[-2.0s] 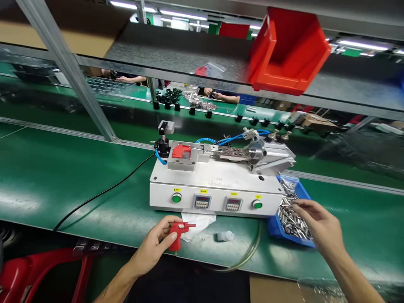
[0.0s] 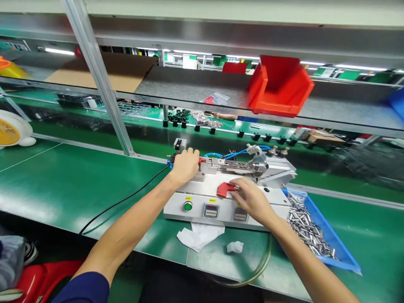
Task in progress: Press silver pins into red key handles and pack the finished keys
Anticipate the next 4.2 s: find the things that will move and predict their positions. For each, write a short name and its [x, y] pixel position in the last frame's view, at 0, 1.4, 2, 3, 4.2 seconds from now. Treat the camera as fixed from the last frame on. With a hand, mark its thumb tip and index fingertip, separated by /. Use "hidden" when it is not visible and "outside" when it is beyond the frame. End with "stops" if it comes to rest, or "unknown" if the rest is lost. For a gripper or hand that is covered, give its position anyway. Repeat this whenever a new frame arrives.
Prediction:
red key handle: [200, 161] [195, 168] stops
red key handle: [225, 189] [225, 192] [225, 201] [197, 235] [202, 240]
left hand: [192, 160]/[195, 158] [203, 206]/[206, 205] [230, 211]/[235, 196] [190, 217]/[202, 229] [209, 252]/[209, 233]
right hand: [232, 189]/[226, 184] [260, 217]/[258, 214] [259, 210]/[260, 215] [256, 211]/[257, 210] [255, 211]/[259, 212]

